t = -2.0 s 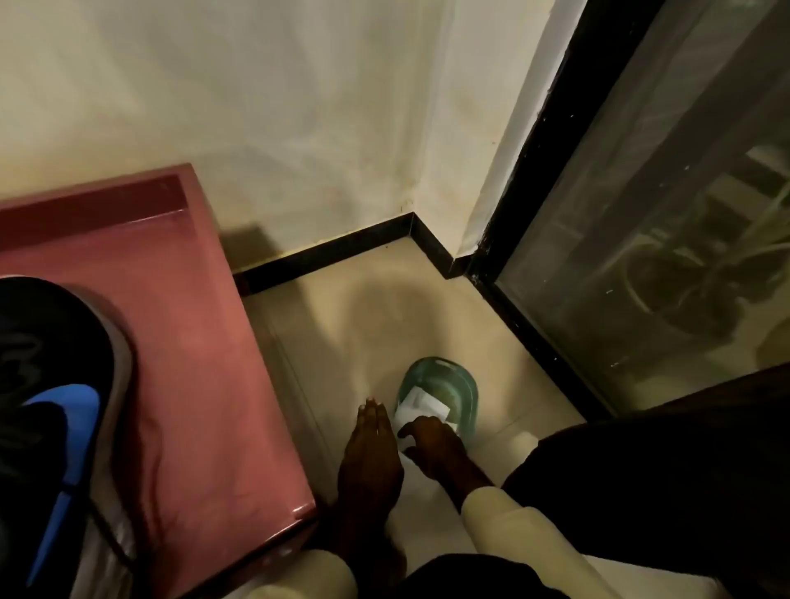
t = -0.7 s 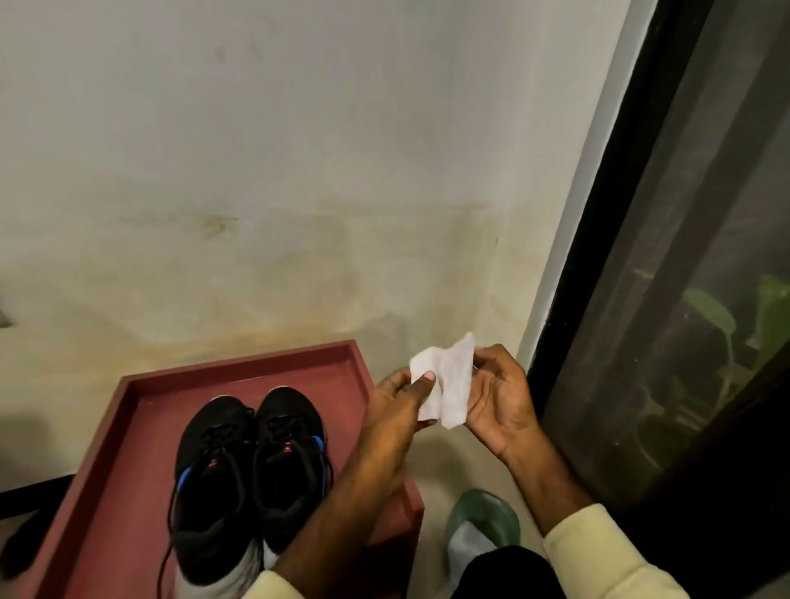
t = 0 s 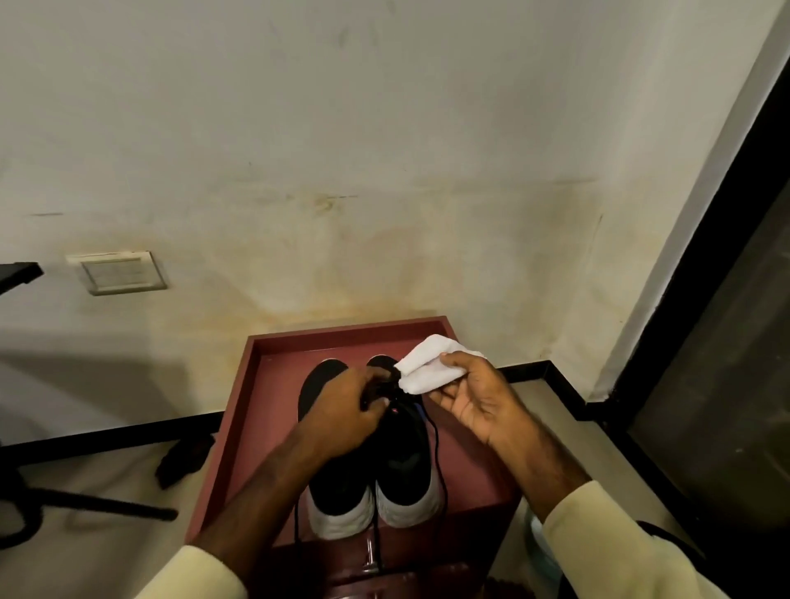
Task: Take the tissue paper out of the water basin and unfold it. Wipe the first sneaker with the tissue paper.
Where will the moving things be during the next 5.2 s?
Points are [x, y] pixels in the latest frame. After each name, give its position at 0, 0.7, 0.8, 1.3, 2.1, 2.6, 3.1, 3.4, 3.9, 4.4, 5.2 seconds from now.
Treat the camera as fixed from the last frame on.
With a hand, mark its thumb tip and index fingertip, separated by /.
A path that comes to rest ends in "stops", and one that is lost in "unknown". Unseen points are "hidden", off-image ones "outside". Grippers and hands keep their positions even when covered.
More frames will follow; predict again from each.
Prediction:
white tissue paper: [431, 363] [452, 332] [448, 334] [422, 322] [350, 385] [368, 369] [381, 360] [399, 329] [377, 386] [407, 337] [498, 328]
black sneaker with blue swoosh: [405, 447] [386, 416] [373, 414] [372, 411] [356, 398] [375, 406] [381, 410] [396, 427] [345, 400] [397, 414] [404, 400]
left hand: [387, 399]/[391, 374] [341, 385]/[388, 345] [326, 391]/[372, 353] [317, 393]/[343, 361] [307, 386]/[332, 357] [335, 385]/[348, 342] [341, 392]/[358, 343] [343, 390]/[363, 345] [304, 371]/[318, 332] [349, 391]/[370, 344] [351, 386]/[380, 352]
right hand: [442, 362]/[434, 355] [461, 336]/[456, 324] [456, 336]/[453, 324] [412, 332]/[406, 317] [331, 405]/[350, 357] [340, 389]/[368, 338] [354, 380]/[368, 332] [385, 333]/[405, 301] [329, 466]/[346, 439] [391, 342]/[404, 305] [497, 319]/[493, 307]

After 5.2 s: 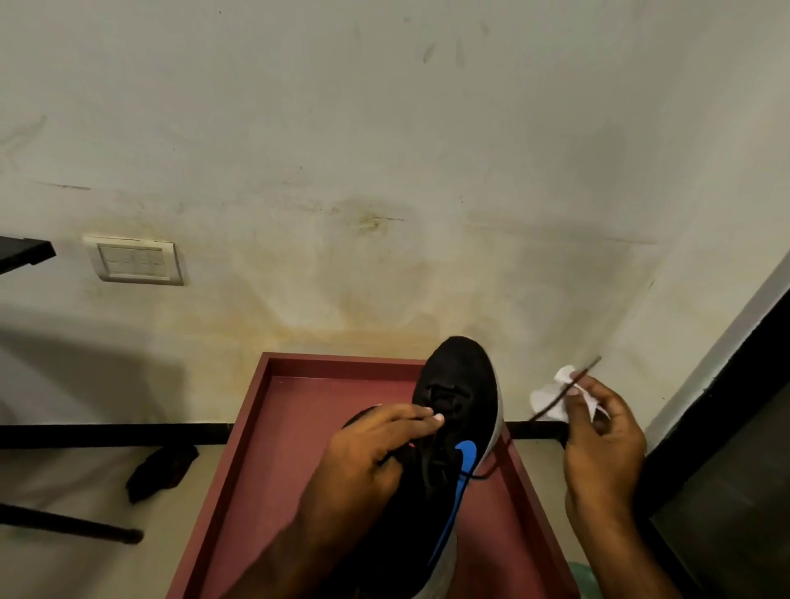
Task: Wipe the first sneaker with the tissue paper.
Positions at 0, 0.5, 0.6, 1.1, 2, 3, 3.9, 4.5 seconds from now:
white tissue paper: [559, 398] [502, 378] [524, 376] [450, 425] [482, 436] [541, 375] [493, 416] [444, 451]
black sneaker with blue swoosh: [438, 463] [458, 491] [461, 495] [430, 470] [437, 516] [488, 407] [475, 507] [452, 501]
left hand: [393, 448]/[438, 416] [445, 478]/[469, 451] [445, 480]/[471, 455] [377, 436]/[412, 392] [448, 469]/[465, 442] [495, 401]/[497, 369] [454, 397]/[470, 390] [419, 379]/[435, 383]
right hand: [570, 393]/[570, 378] [526, 432]/[495, 394] [539, 424]/[513, 384] [469, 445]/[450, 427] [488, 447]/[479, 425] [564, 407]/[559, 366] [520, 439]/[499, 408] [460, 484]/[440, 456]

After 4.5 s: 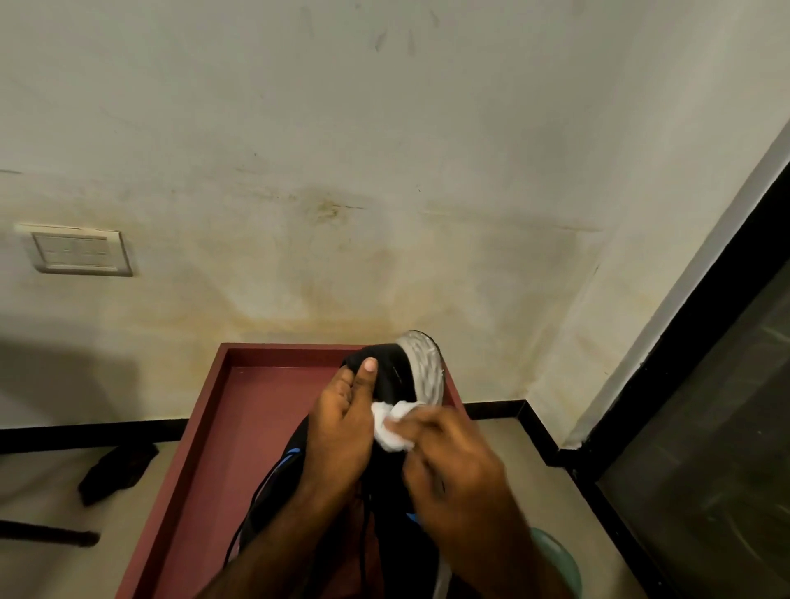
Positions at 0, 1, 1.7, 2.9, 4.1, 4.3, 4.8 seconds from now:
white tissue paper: [393, 424] [414, 387] [401, 395] [400, 386] [374, 477] [381, 454] [373, 414]
black sneaker with blue swoosh: [401, 469] [386, 477] [379, 466] [372, 488] [349, 448] [346, 435] [330, 403]
left hand: [370, 359]/[386, 363] [361, 366]/[383, 366] [340, 360]/[364, 367] [357, 363]/[380, 376] [359, 393]/[324, 392] [341, 372]/[324, 388] [306, 342]/[298, 345]
right hand: [407, 452]/[389, 428] [440, 391]/[424, 365] [416, 403]/[402, 378] [418, 410]/[404, 389] [385, 476]/[368, 474] [393, 461]/[376, 454] [388, 423]/[371, 408]

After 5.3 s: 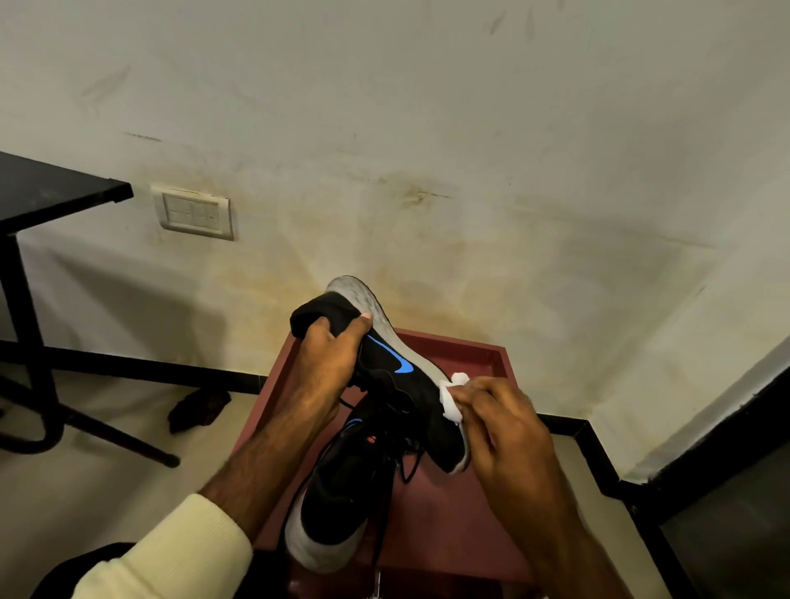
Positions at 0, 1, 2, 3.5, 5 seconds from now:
white tissue paper: [452, 396] [560, 291] [488, 309] [429, 429] [511, 411]
black sneaker with blue swoosh: [385, 368] [453, 306] [431, 306] [461, 313] [515, 417]
left hand: [364, 314]/[356, 320] [382, 302]/[410, 311] [393, 332]/[419, 328] [400, 323]/[416, 321] [462, 415]/[484, 422]
right hand: [464, 417]/[450, 390] [569, 319]/[568, 295] [499, 325]/[502, 302] [443, 422]/[431, 422] [519, 416]/[516, 422]

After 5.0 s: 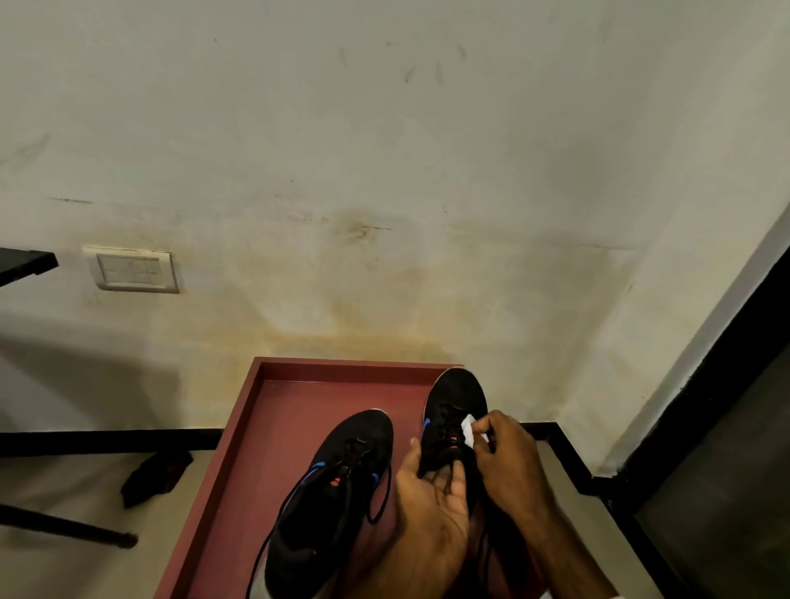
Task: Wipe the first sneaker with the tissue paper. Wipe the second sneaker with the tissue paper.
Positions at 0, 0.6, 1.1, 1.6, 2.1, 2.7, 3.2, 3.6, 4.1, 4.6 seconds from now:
white tissue paper: [469, 430] [450, 435] [393, 424] [377, 445] [380, 411] [301, 502] [318, 463] [298, 485] [337, 456] [354, 483]
black sneaker with blue swoosh: [452, 442] [413, 494] stops
black sneaker with blue swoosh: [327, 506] [327, 506] [316, 519] [321, 465] [339, 473] [317, 439] [325, 448] [324, 422] [308, 435] [317, 445]
left hand: [421, 442]/[445, 445] [371, 446]/[393, 422] [331, 469]/[376, 446] [304, 426]/[321, 391] [331, 426]/[343, 394] [312, 412]/[320, 379] [306, 422]/[323, 384] [289, 419]/[308, 379] [287, 410]/[305, 376] [299, 408]/[315, 379]
right hand: [477, 433]/[475, 439] [463, 439]/[454, 437] [401, 421]/[396, 396] [393, 434]/[380, 418] [373, 421]/[369, 403] [317, 484]/[302, 468] [330, 463]/[314, 449] [308, 498]/[291, 479] [347, 456]/[330, 446] [362, 489]/[343, 482]

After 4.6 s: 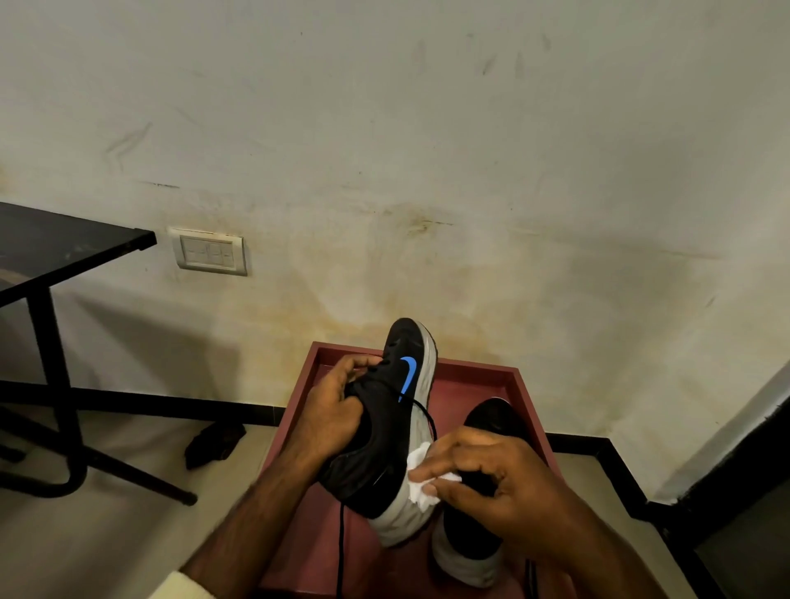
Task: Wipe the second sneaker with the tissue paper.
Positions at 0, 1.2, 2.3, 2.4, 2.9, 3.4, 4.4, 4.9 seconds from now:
white tissue paper: [423, 474] [512, 367] [514, 340] [504, 344] [518, 347] [484, 363] [478, 379] [466, 386]
black sneaker with blue swoosh: [385, 432] [416, 459] [422, 406] [427, 414] [424, 421] [418, 429] [404, 435] [377, 413]
left hand: [362, 395]/[380, 368] [390, 417]/[427, 386] [399, 429]/[448, 382] [401, 453]/[450, 393] [389, 449]/[440, 403] [397, 464]/[442, 410] [370, 419]/[421, 374] [348, 389]/[369, 343]
right hand: [431, 481]/[414, 472] [520, 378]/[510, 355] [516, 368]/[511, 343] [510, 371]/[501, 343] [512, 385]/[502, 356] [485, 403]/[472, 370] [478, 400]/[466, 381] [475, 407]/[468, 388]

